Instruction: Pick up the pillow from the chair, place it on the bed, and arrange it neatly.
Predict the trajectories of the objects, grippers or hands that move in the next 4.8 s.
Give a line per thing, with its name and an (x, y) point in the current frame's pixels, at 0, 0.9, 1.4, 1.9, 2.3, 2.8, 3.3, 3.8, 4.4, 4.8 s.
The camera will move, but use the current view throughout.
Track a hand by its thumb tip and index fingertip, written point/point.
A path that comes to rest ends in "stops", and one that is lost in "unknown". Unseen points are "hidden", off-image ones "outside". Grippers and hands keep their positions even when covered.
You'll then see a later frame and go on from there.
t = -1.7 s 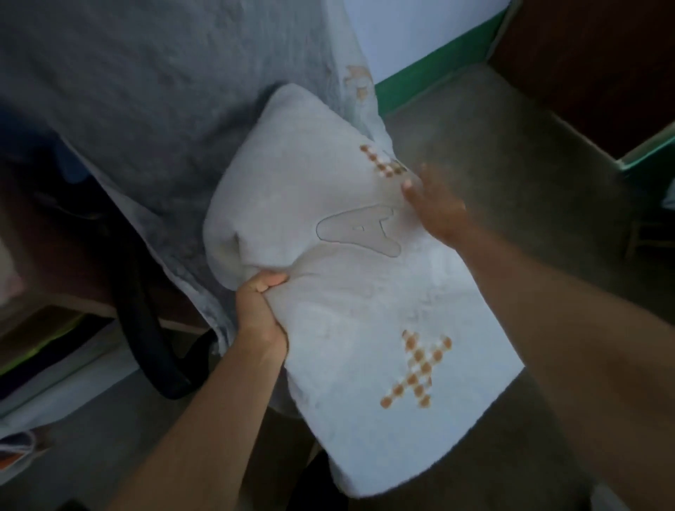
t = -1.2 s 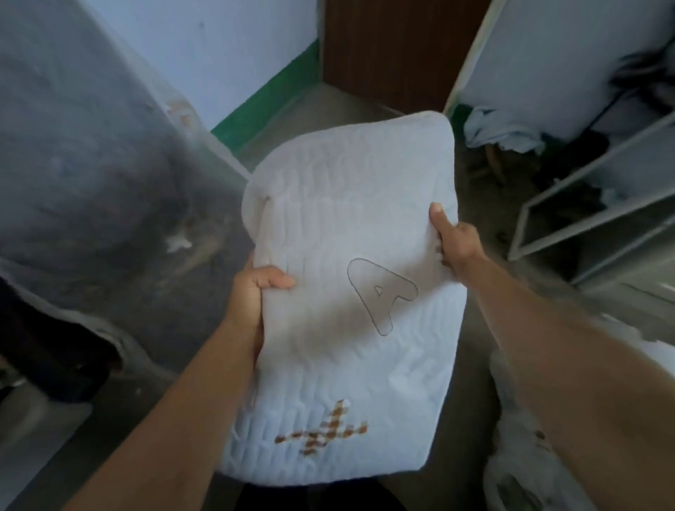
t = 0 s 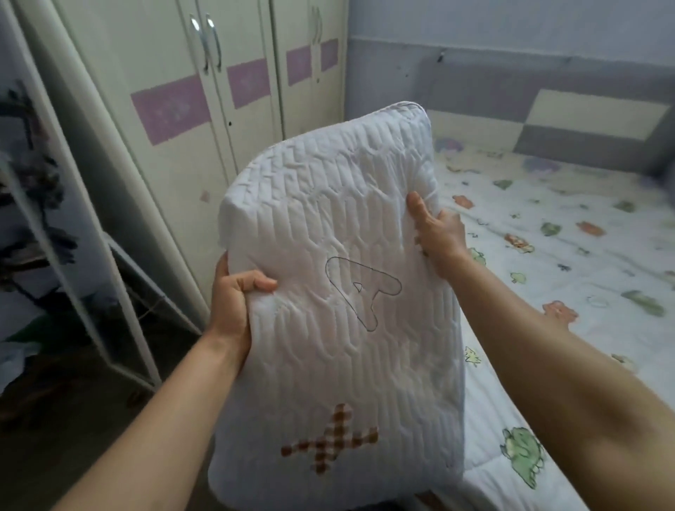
grey quilted pillow with letters: (343, 311) (371, 186) (341, 149) (358, 142) (387, 123) (387, 99) (404, 91) (430, 108) (452, 145) (450, 168)
left hand: (272, 290)/(265, 248) (335, 156)/(345, 143) (323, 119)/(341, 106) (340, 114)/(353, 99) (375, 105)/(386, 93) (380, 76)/(391, 66) (398, 72)/(410, 62) (432, 95)/(442, 90) (460, 137)/(474, 135) (461, 165)/(472, 163)
right hand: (410, 189)/(415, 220) (443, 130)/(445, 160) (412, 104)/(415, 137) (426, 98)/(430, 125) (444, 94)/(443, 117) (439, 74)/(440, 93) (451, 71)/(449, 90) (471, 101)/(467, 119) (484, 151)/(480, 161) (456, 179)/(466, 182)

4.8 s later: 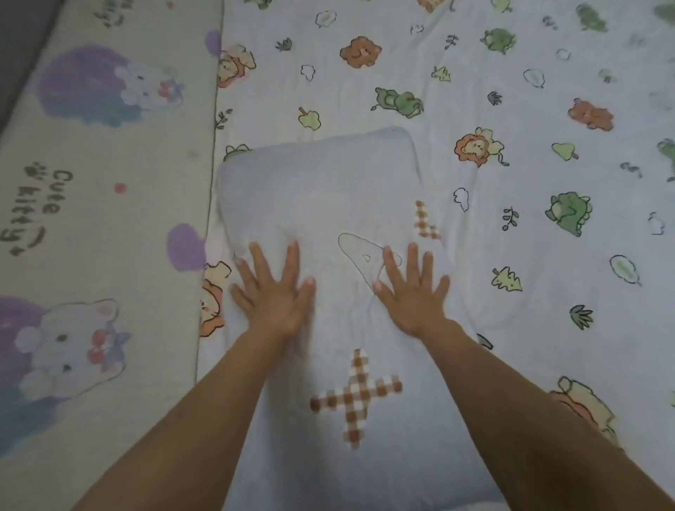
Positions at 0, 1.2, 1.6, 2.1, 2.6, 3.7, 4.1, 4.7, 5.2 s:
grey quilted pillow with letters: (346, 311) (347, 304) (352, 300) (256, 245) (107, 154) (86, 149) stops
white cartoon animal print quilt: (527, 211) (527, 211) (527, 211) (527, 211) (527, 211) (527, 211) (412, 194) (420, 187) (420, 188)
left hand: (311, 276)/(291, 240) (273, 252)/(249, 227) (293, 290)/(249, 263) (131, 214)/(113, 172) outside (208, 142)/(209, 125) (223, 156)/(233, 138) (208, 151)/(205, 137) (228, 172)/(229, 151)
right hand: (378, 281)/(390, 248) (385, 286)/(402, 255) (396, 278)/(424, 243) (298, 202)/(316, 162) (125, 93)/(153, 58) (227, 203)/(232, 199) (220, 229)/(235, 215) (211, 220)/(216, 218) (226, 214)/(227, 214)

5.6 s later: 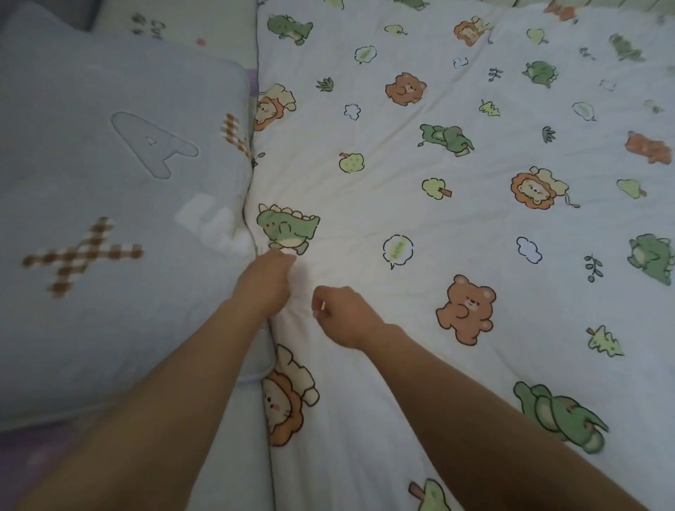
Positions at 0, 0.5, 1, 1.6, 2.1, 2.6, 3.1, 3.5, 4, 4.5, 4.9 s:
white cartoon animal print quilt: (485, 232) (485, 232) (487, 248) (576, 241) stops
left hand: (279, 276)/(290, 255) (288, 434)/(282, 390) (294, 468)/(285, 415) (614, 493)/(589, 439) unknown
right hand: (320, 307)/(317, 307) (360, 394)/(354, 396) (387, 413)/(380, 415) outside unknown

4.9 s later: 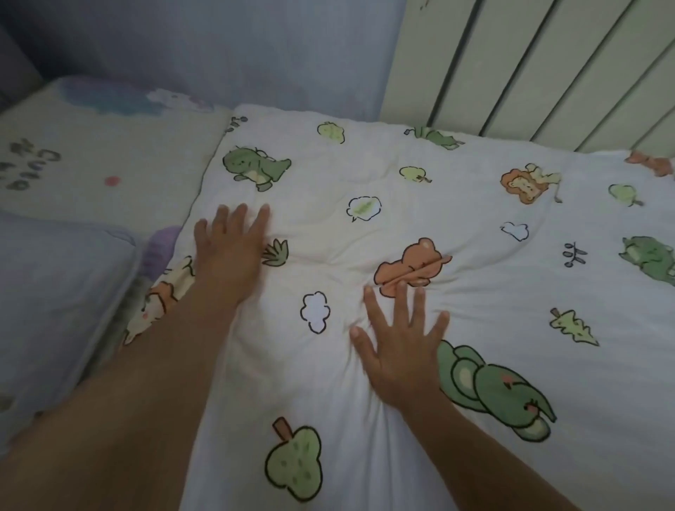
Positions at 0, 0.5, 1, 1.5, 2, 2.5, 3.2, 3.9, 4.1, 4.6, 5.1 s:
white cartoon animal print quilt: (443, 316) (443, 316) (449, 311) (441, 325) (441, 325) (441, 325) (441, 325) (441, 325) (441, 325) (441, 325) (347, 269)
left hand: (250, 243)/(257, 205) (268, 254)/(245, 223) (177, 242)/(173, 218) (258, 245)/(255, 218) (334, 308)/(334, 273) (323, 340)/(320, 296) (292, 280)/(287, 247) (304, 256)/(298, 227) stops
right hand: (358, 324)/(372, 285) (357, 326)/(373, 286) (362, 327)/(374, 287) (357, 327)/(367, 293) (356, 327)/(368, 290) (353, 376)/(363, 321) (344, 309)/(353, 280) (346, 318)/(354, 280) (343, 313)/(351, 281) (298, 117)/(299, 111) (287, 107)/(283, 109)

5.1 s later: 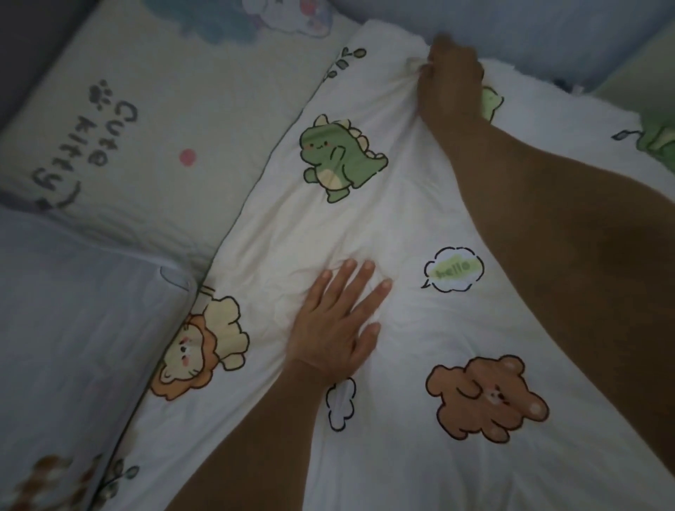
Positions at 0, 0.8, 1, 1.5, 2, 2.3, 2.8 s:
white cartoon animal print quilt: (432, 311) (484, 452) stops
left hand: (372, 319)/(382, 277) (375, 320)/(382, 278) (372, 313)/(379, 270) (374, 321)/(382, 277) (376, 319)/(387, 276) (375, 329)/(385, 285) outside
right hand: (445, 56)/(437, 51) (406, 223)/(410, 182) (405, 345)/(418, 302) (390, 438)/(419, 396) (393, 435)/(420, 394) (397, 434)/(423, 393) (390, 458)/(423, 418)

